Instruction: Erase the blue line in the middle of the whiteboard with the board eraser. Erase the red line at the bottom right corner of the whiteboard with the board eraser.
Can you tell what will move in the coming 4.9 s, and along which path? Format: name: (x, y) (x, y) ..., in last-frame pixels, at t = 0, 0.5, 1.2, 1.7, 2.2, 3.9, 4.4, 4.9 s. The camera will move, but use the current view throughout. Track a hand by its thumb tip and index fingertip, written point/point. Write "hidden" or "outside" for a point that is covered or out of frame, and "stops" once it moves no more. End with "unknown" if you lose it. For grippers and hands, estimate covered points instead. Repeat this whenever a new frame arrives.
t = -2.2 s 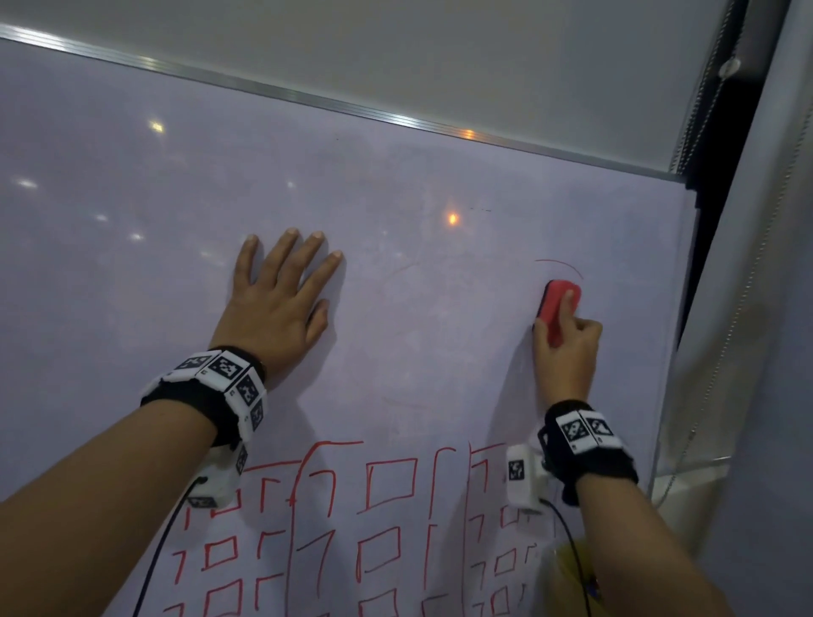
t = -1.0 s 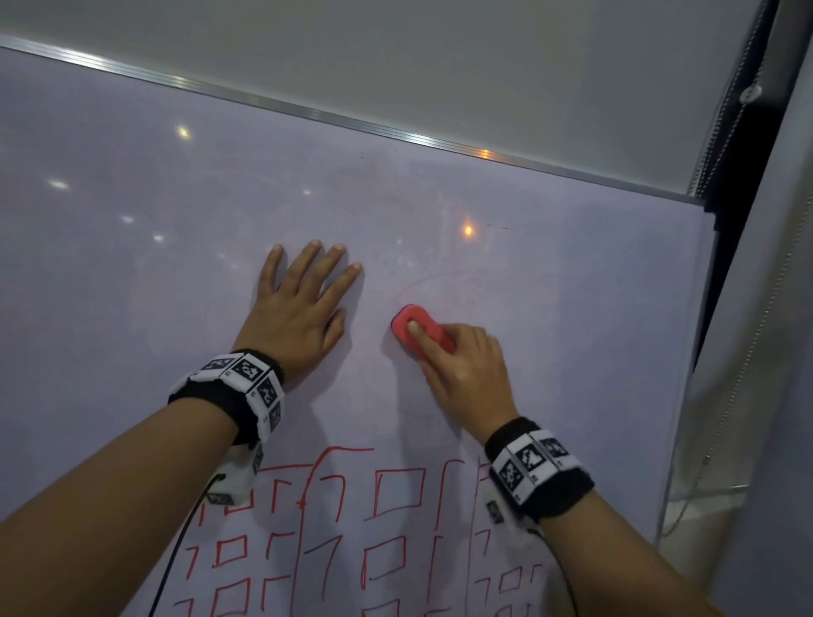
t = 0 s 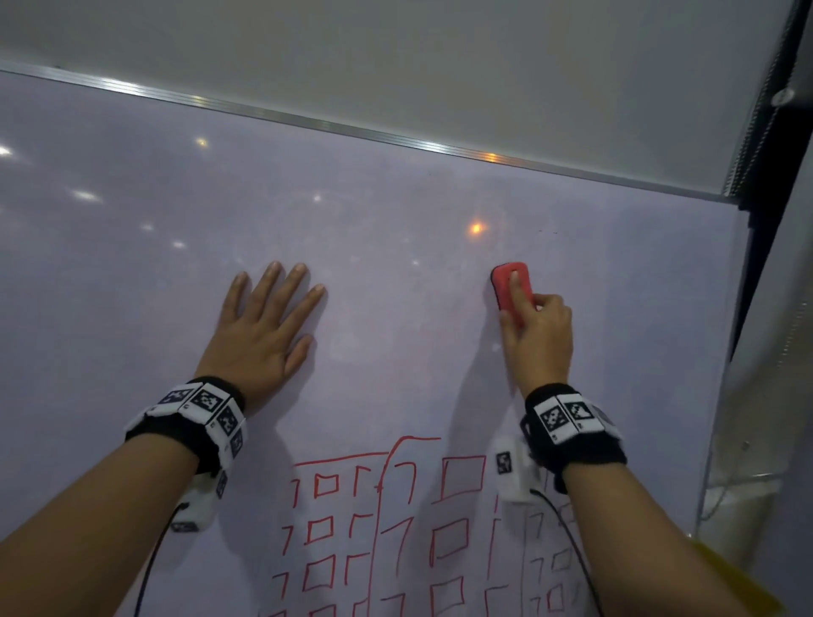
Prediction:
red board eraser: (512, 293) (463, 316) (350, 420) (349, 460) (275, 476) (269, 538) hidden hidden
left hand: (307, 332)/(314, 280) (307, 332)/(313, 281) (294, 340)/(304, 296) (321, 476)/(348, 444) (264, 496)/(265, 464) (260, 557)/(265, 530) unknown
right hand: (502, 313)/(511, 272) (445, 338)/(458, 290) (351, 449)/(335, 412) (378, 516)/(393, 485) (454, 550)/(439, 526) (459, 339)/(470, 293) unknown

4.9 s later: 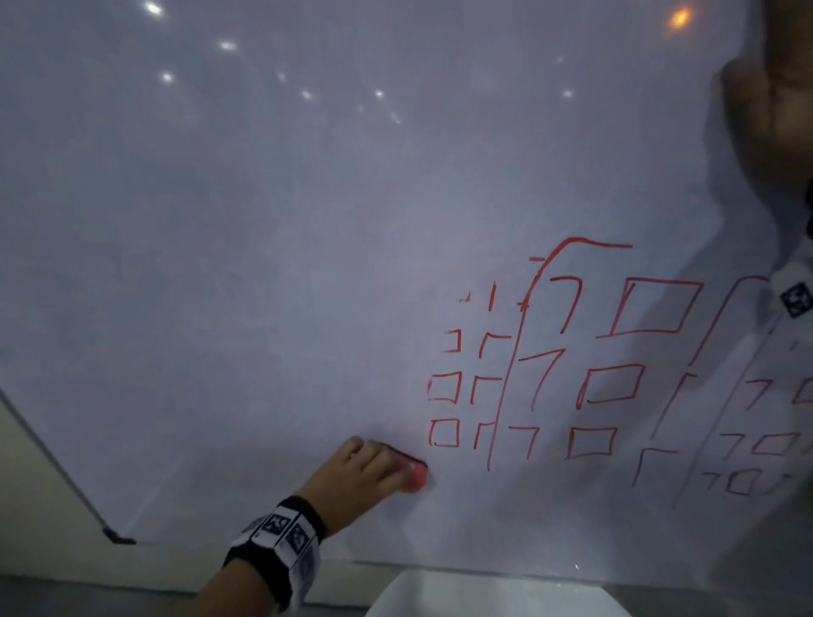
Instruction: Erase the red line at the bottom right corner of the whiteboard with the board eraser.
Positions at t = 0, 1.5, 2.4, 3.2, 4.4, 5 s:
red board eraser: hidden (437, 420) (544, 373) (579, 177) (494, 503) (553, 274)

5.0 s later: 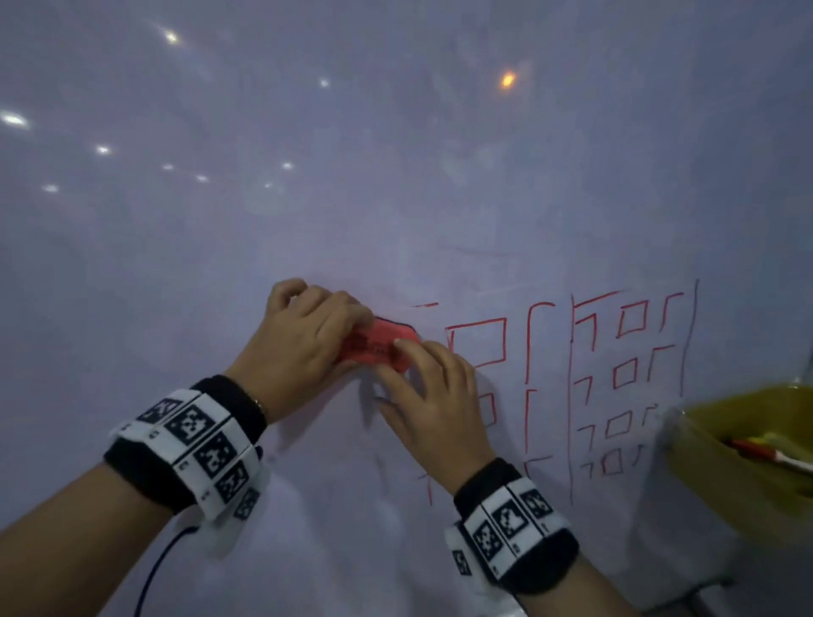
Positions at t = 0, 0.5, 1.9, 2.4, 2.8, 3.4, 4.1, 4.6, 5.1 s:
red board eraser: (377, 343) (434, 307) (446, 381) (468, 433) (465, 435) (545, 438) (433, 530) (463, 498) (493, 484)
left hand: (379, 347)/(364, 314) (310, 326)/(318, 260) (324, 316)/(317, 256) stops
right hand: (379, 386)/(382, 360) (418, 327)/(431, 279) (433, 402)/(441, 363) (452, 449)/(457, 420) (447, 449)/(460, 422) (519, 442)/(545, 426) (459, 534)/(420, 535) (473, 501)/(451, 489) (472, 488)/(492, 472)

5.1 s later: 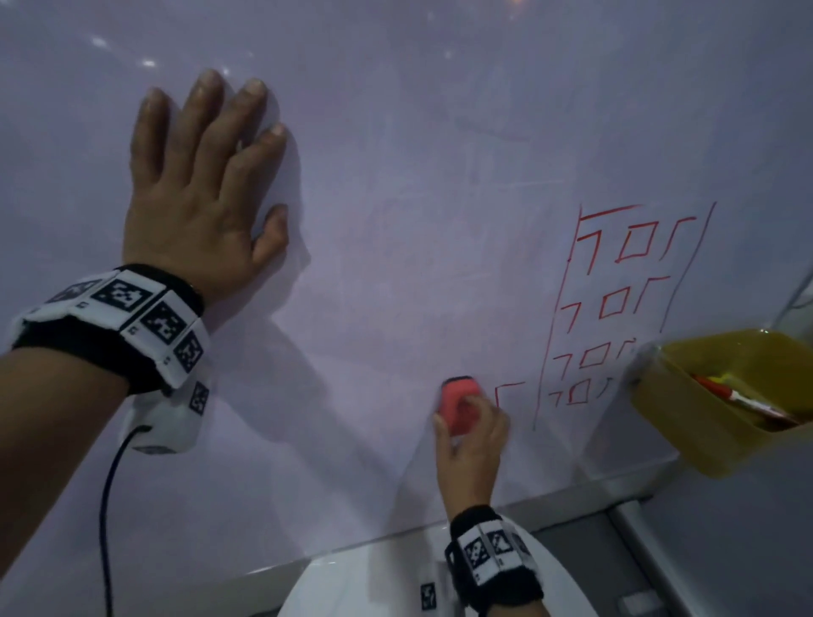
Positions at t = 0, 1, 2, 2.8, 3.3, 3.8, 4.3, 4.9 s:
red board eraser: (462, 406) (585, 229) (577, 257) (683, 280) (595, 281) (540, 312) (540, 337) (593, 376)
left hand: (277, 193)/(264, 98) (376, 203)/(406, 129) (421, 199)/(446, 124) (418, 200)/(447, 126) (420, 199)/(443, 126) (417, 199)/(441, 126) stops
right hand: (441, 409)/(463, 395) (564, 230)/(597, 212) (554, 269)/(570, 239) (671, 276)/(703, 269) (571, 296)/(600, 264) (520, 329)/(543, 295) (518, 349)/(543, 325) (577, 374)/(606, 369)

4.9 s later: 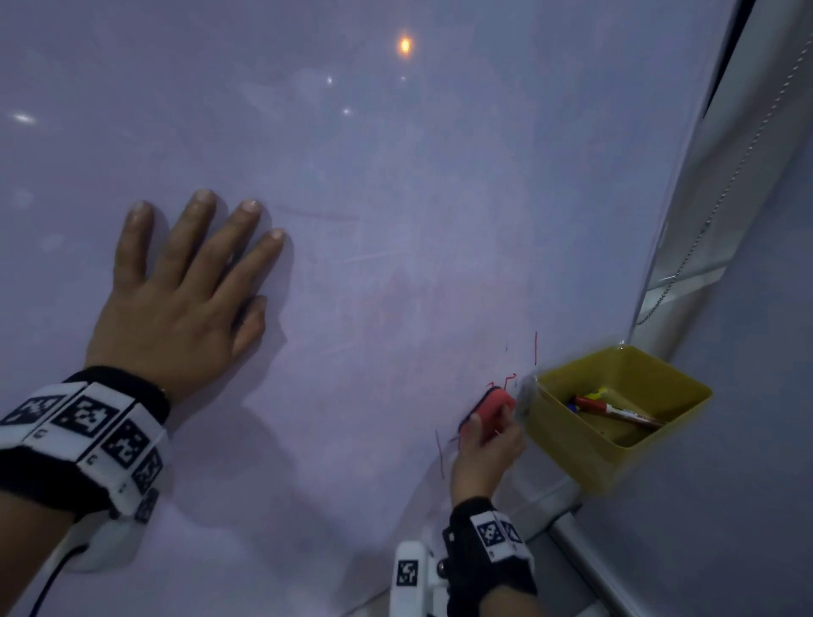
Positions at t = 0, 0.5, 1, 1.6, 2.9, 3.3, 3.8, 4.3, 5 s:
red board eraser: (486, 416) (463, 457) (473, 469) (486, 429) (508, 368) (524, 354) (541, 340) (531, 352) (483, 375)
right hand: (472, 417)/(498, 407) (452, 456)/(474, 451) (468, 460)/(485, 462) (483, 429)/(502, 426) (500, 363)/(522, 355) (521, 345)/(543, 342) (535, 328)/(559, 329) (525, 341)/(547, 346) (474, 372)/(500, 369)

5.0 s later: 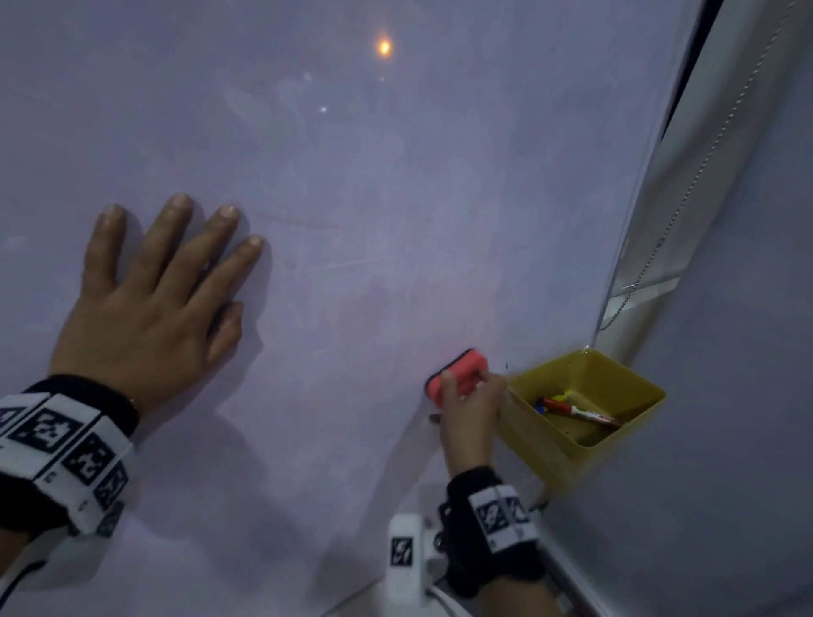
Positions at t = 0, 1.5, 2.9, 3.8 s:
red board eraser: (456, 378) (524, 334) outside outside
right hand: (448, 375)/(472, 372) (513, 345)/(542, 313) outside outside

